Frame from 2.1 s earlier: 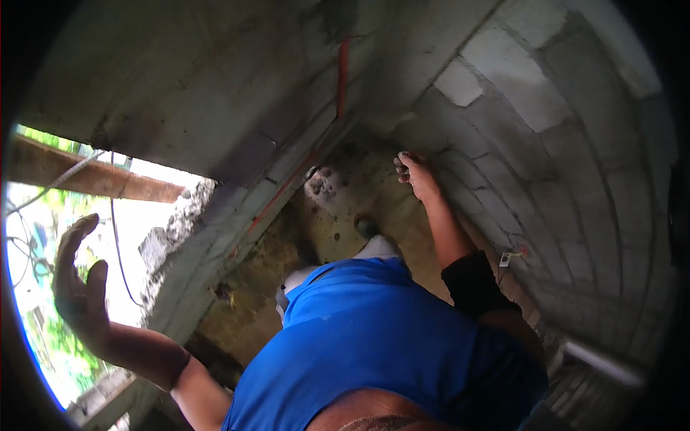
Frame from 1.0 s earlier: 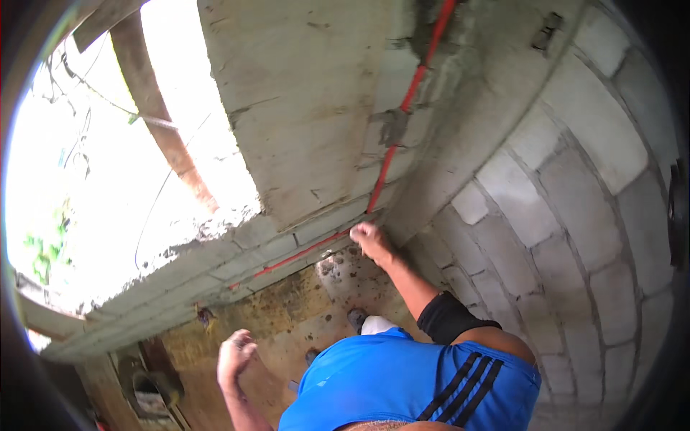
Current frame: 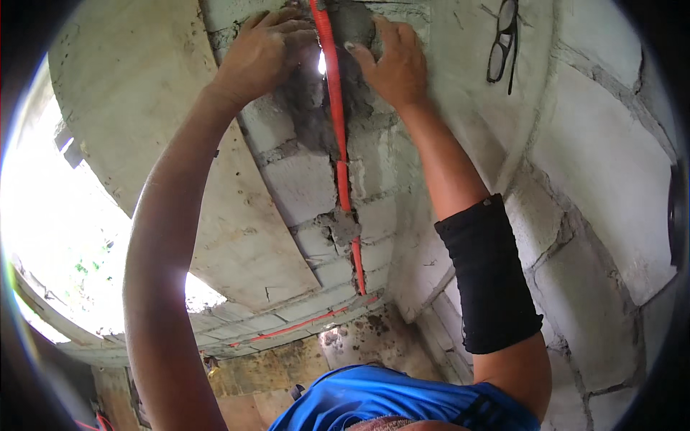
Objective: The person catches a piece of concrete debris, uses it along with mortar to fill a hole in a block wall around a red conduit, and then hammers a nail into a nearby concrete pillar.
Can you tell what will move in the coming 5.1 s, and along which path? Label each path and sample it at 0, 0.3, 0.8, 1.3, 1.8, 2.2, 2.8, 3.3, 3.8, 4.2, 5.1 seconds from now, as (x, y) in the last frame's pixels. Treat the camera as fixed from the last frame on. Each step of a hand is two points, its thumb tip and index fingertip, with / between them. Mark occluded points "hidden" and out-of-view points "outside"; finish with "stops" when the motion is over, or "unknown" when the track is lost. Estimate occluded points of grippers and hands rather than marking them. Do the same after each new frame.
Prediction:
grey piece of concrete debris: (308, 84) (308, 84) (308, 79) (303, 56) (305, 60) (309, 66) (305, 66) (307, 65) (309, 64) (305, 54) (304, 54)
left hand: (301, 49)/(312, 29) (303, 55)/(317, 33) (300, 55)/(311, 31) (275, 45)/(298, 23) (295, 64)/(313, 34) (305, 56)/(316, 30) (304, 59)/(310, 36) (299, 57)/(312, 32) (302, 55)/(315, 28) (291, 51)/(305, 26) (290, 58)/(302, 31)
right hand: (351, 47)/(379, 18) (339, 47)/(364, 13) (355, 37)/(365, 13) (383, 39)/(391, 28) (388, 135)/(388, 124) (358, 141)/(378, 115) (322, 141)/(332, 120) (321, 140)/(324, 126) (323, 124)/(328, 109) (299, 97)/(312, 69) (299, 95)/(307, 70)

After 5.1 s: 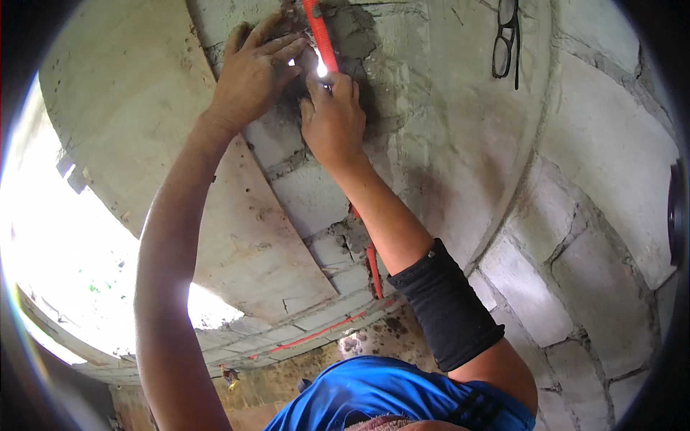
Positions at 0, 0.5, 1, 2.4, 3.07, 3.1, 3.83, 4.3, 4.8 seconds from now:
grey piece of concrete debris: (307, 61) (305, 62) (309, 67) (313, 84) (311, 80) (309, 67) (318, 88) hidden hidden
left hand: (294, 67)/(303, 38) (291, 62)/(300, 36) (291, 62)/(303, 33) (305, 71)/(305, 36) (319, 62)/(286, 27) (320, 63)/(287, 27) (321, 68)/(306, 34) (321, 67)/(300, 37) (321, 65)/(296, 37)
right hand: (305, 104)/(312, 78) (308, 104)/(313, 77) (315, 95)/(330, 67) (341, 147)/(343, 129) (333, 33)/(337, 24) (345, 31)/(348, 23) (326, 21)/(345, 13) (329, 1)/(322, 30) (311, 2)/(315, 39)

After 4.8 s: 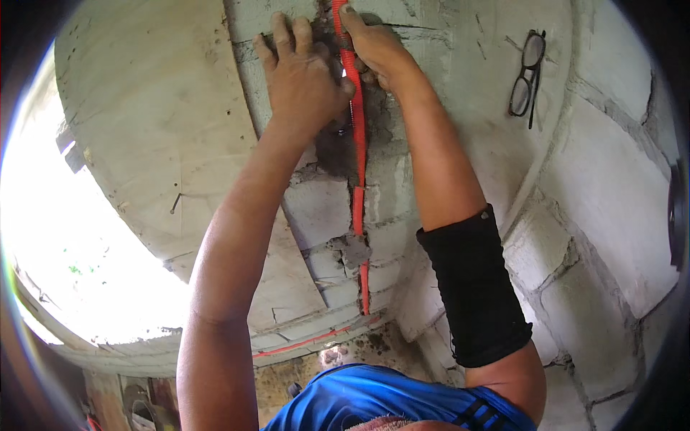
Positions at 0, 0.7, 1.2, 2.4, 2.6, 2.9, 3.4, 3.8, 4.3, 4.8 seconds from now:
left hand: (344, 78)/(323, 45) (343, 78)/(327, 36) (348, 80)/(331, 35) (346, 98)/(352, 65) (348, 97)/(355, 62) (350, 98)/(358, 60) (355, 103)/(355, 49) (349, 100)/(356, 51) (356, 116)/(339, 57) (296, 422)/(282, 409)
right hand: (345, 12)/(341, 50) (347, 34)/(352, 32) (345, 36)/(351, 36) (372, 75)/(377, 78) (383, 101)/(387, 103) (376, 122)/(379, 122) (358, 128)/(364, 123) (361, 129)/(368, 126) (371, 134)/(375, 129) (317, 287)/(309, 280)

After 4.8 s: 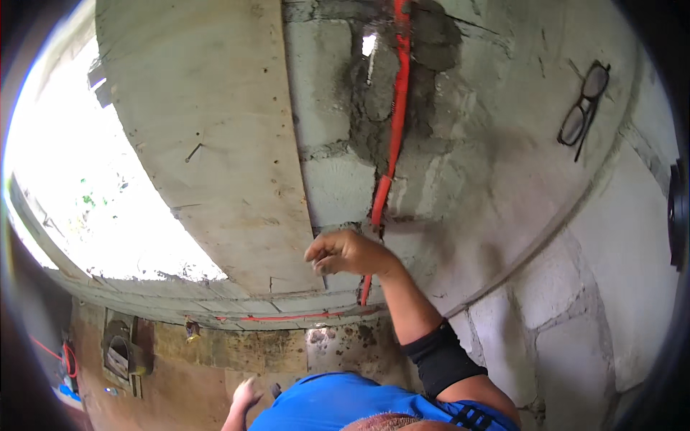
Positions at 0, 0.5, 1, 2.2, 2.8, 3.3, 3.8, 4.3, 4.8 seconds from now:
left hand: (264, 395)/(254, 379) outside outside outside unknown
right hand: (315, 269)/(309, 260) (299, 356)/(303, 354) (255, 401)/(260, 394) unknown

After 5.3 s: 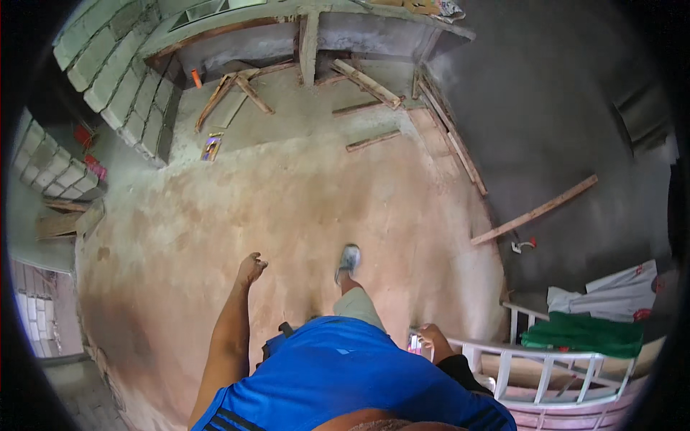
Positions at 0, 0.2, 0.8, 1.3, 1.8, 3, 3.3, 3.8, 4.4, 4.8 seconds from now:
claw hammer with wrapped handle: hidden (353, 1) (353, 1) (353, 1) (351, 1) (367, 6) (377, 17) (299, 129) (197, 176) (216, 191)
long bent nail: hidden hidden hidden hidden hidden hidden hidden (372, 86) (321, 209) (270, 356)
left hand: (267, 264)/(258, 256) (270, 255)/(260, 251) (262, 196)/(256, 199) (272, 27)/(269, 31) outside outside outside/(360, 0) (369, 77)/(374, 83) (334, 250)/(334, 257) (272, 344)/(273, 343)
right hand: (414, 331)/(415, 331) (415, 276)/(414, 279) (405, 156)/(407, 158) (385, 106)/(388, 110) (363, 7)/(366, 6) (350, 10)/(352, 13) (353, 15)/(358, 22) (288, 113)/(285, 126) (195, 157)/(192, 157) (208, 177)/(206, 179)

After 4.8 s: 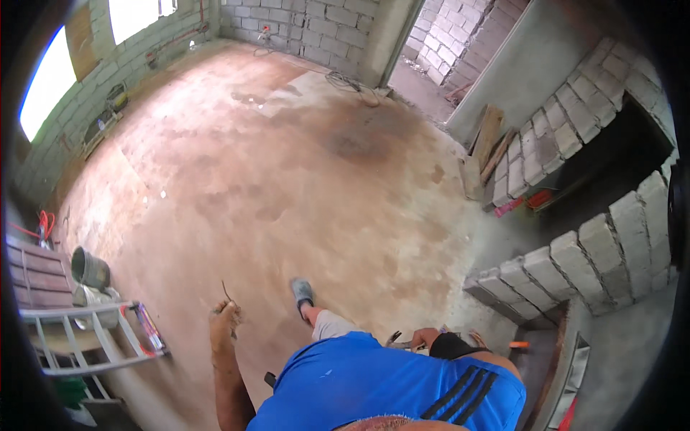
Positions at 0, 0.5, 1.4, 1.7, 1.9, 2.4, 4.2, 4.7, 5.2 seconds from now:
claw hammer with wrapped handle: (400, 344) (348, 214) (342, 155) (347, 92) (354, 54) (391, 29) outside stops
long bent nail: (225, 291) (222, 188) (261, 68) (278, 51) (288, 41) outside hidden outside outside
left hand: (232, 304)/(233, 304) (223, 198)/(222, 197) (259, 71)/(258, 72) (277, 52)/(276, 54) (286, 41)/(285, 43) outside outside stops
right hand: (416, 348)/(416, 345) (353, 223)/(361, 226) (339, 136)/(347, 146) (346, 79)/(350, 88) (351, 43)/(352, 50) (380, 17)/(378, 21) outside stops

